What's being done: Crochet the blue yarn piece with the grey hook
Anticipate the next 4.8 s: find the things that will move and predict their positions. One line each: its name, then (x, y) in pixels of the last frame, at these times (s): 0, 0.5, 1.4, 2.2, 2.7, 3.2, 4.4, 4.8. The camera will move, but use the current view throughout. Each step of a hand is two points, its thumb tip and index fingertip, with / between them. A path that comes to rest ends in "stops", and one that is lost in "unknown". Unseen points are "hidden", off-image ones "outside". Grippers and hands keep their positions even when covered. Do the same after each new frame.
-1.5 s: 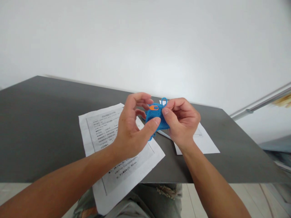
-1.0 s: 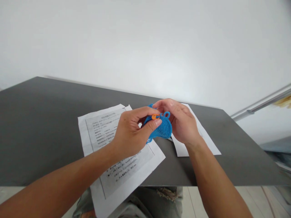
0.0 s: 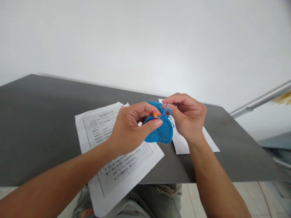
blue crocheted round piece: (160, 130) (161, 131) (162, 132) (162, 133) (161, 131) (141, 102) (137, 124) (136, 127)
grey crochet hook: hidden hidden hidden hidden hidden (163, 134) (186, 98) (173, 107)
orange stitch marker: (157, 116) (158, 117) (159, 119) (159, 121) (157, 117) (132, 85) (132, 111) (133, 112)
left hand: (163, 122)/(159, 119) (163, 123)/(160, 121) (163, 124)/(161, 123) (163, 125)/(162, 125) (165, 125)/(161, 120) (150, 93)/(139, 89) (145, 116)/(140, 113) (144, 117)/(140, 115)
right hand: (162, 102)/(164, 104) (167, 96)/(170, 98) (177, 91)/(180, 94) (182, 90)/(183, 93) (168, 101)/(169, 98) (162, 133)/(167, 132) (166, 97)/(162, 102) (160, 108)/(159, 107)

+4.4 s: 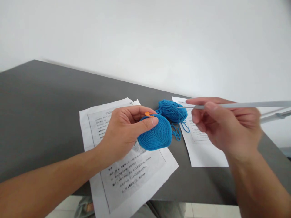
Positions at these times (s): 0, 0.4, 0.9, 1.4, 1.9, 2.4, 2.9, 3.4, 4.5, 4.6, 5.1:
blue crocheted round piece: (155, 133) (153, 137) (154, 137) (154, 137) (155, 136) (160, 131) (161, 134) (162, 134) (161, 132) (159, 131) (156, 133)
grey crochet hook: (236, 105) (218, 120) (214, 121) (213, 121) (212, 122) (191, 126) (185, 120) (187, 120) (196, 137) (194, 136) (190, 147)
orange stitch marker: (149, 114) (149, 116) (151, 117) (152, 117) (151, 117) (152, 115) (157, 113) (157, 114) (155, 114) stops
left hand: (166, 123)/(158, 117) (165, 124)/(158, 120) (167, 124)/(160, 122) (166, 121)/(160, 122) (164, 123)/(159, 123) (167, 128)/(164, 120) (169, 125)/(162, 121) (174, 124)/(160, 121) (172, 122)/(161, 119) (171, 122)/(161, 119) (165, 115)/(162, 111)
right hand: (199, 100)/(189, 105) (191, 116)/(191, 115) (188, 118)/(188, 116) (187, 118)/(188, 115) (185, 118)/(186, 117) (169, 124)/(175, 117) (177, 118)/(177, 114) (180, 120)/(179, 115) (172, 129)/(169, 120) (168, 126)/(166, 118) (166, 128)/(160, 125)

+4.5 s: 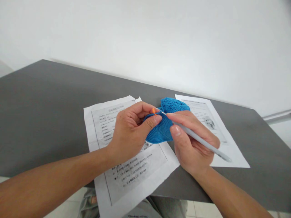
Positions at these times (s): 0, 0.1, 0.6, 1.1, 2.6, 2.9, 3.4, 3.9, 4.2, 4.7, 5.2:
blue crocheted round piece: (159, 128) (158, 128) (154, 129) (157, 125) (157, 135) (157, 131) (156, 130) (155, 133) (153, 136) (159, 131) (159, 130)
grey crochet hook: (192, 134) (191, 133) (187, 144) (187, 146) (187, 154) (182, 147) (174, 148) (166, 149) (164, 153) (175, 149) (176, 149)
orange stitch marker: (154, 111) (155, 110) (154, 109) (153, 109) (157, 116) (158, 115) (152, 115) (154, 116) (154, 117) (156, 119) (157, 114)
left hand: (171, 119)/(160, 116) (170, 119)/(160, 116) (163, 112)/(161, 108) (164, 112)/(156, 109) (159, 116)/(157, 119) (161, 114)/(158, 117) (156, 112)/(152, 119) (149, 120)/(146, 127) (147, 125)/(142, 134) (159, 121)/(153, 124) (158, 115)/(155, 116)
right hand: (170, 126)/(166, 117) (166, 123)/(164, 115) (165, 125)/(158, 122) (169, 125)/(162, 125) (163, 129)/(155, 128) (165, 125)/(159, 126) (158, 127)/(167, 119) (152, 133)/(159, 126) (149, 138)/(155, 130) (159, 129)/(172, 125) (159, 130)/(174, 126)

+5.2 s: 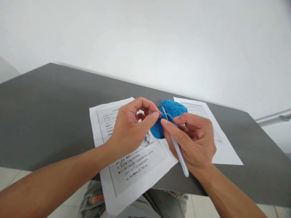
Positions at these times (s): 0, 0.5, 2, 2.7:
grey crochet hook: (175, 142) (174, 142) (187, 130) (187, 127)
left hand: (159, 114)/(157, 114) (155, 113)/(157, 113) (161, 120)/(158, 122) (163, 125)/(157, 118)
right hand: (161, 126)/(173, 123) (161, 124)/(171, 121) (174, 125)/(170, 116) (174, 120)/(178, 120)

